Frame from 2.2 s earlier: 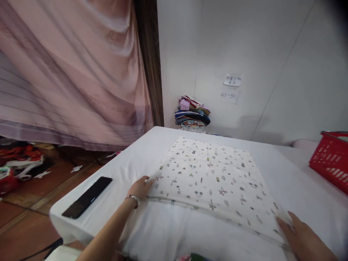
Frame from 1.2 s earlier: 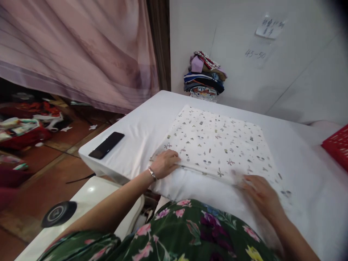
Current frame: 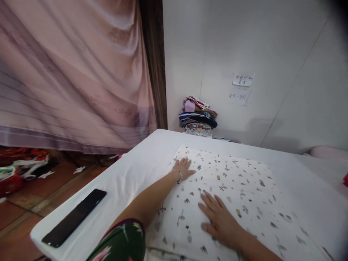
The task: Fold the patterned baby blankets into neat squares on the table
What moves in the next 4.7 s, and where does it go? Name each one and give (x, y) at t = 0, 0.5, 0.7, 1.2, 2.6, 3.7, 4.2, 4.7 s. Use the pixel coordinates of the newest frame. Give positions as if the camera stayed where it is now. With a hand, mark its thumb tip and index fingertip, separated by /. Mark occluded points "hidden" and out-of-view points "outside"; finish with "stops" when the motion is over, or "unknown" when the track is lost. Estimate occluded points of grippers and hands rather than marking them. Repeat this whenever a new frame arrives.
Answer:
white patterned baby blanket: (226, 196) (220, 187) (221, 188) (218, 189) (219, 190) (219, 191) (222, 188) (264, 98)
left hand: (196, 171)/(192, 162) (185, 147)/(182, 145) (183, 145)/(181, 143) (183, 146)/(183, 145) (196, 151)/(198, 152) (192, 151)/(194, 147) (193, 139)/(193, 136) (208, 72)/(195, 73)
right hand: (205, 225)/(198, 204) (202, 227)/(196, 204) (202, 230)/(197, 204) (218, 196)/(211, 184) (246, 162)/(244, 163) (250, 162)/(248, 160) (266, 153)/(265, 152) outside

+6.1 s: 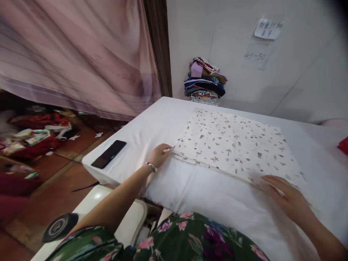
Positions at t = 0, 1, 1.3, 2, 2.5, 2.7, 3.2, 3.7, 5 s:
white patterned baby blanket: (234, 145) (228, 143) (226, 143) (227, 143) (226, 143) (226, 144) (228, 146) (231, 145) (231, 144)
right hand: (268, 187)/(261, 180) (182, 153)/(179, 151) (180, 155)/(178, 157) (176, 153)/(174, 155) (177, 151)/(177, 154) (176, 151)/(176, 154) (177, 157)/(173, 154) (199, 162)/(197, 159) (193, 161)/(192, 161)

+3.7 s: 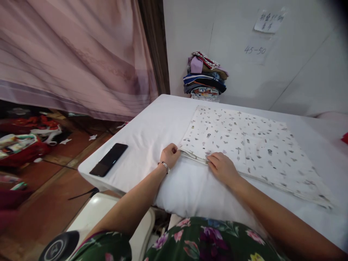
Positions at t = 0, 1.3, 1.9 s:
left hand: (179, 151)/(177, 153) (180, 154)/(185, 150) (178, 154)/(182, 153)

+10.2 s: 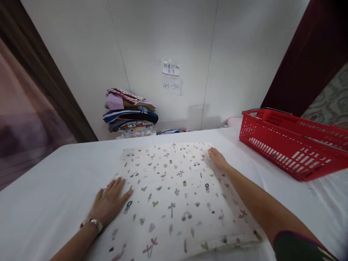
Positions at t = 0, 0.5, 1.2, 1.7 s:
left hand: (126, 195)/(125, 183) (126, 191)/(122, 182) (129, 191)/(124, 182) (135, 171)/(133, 168)

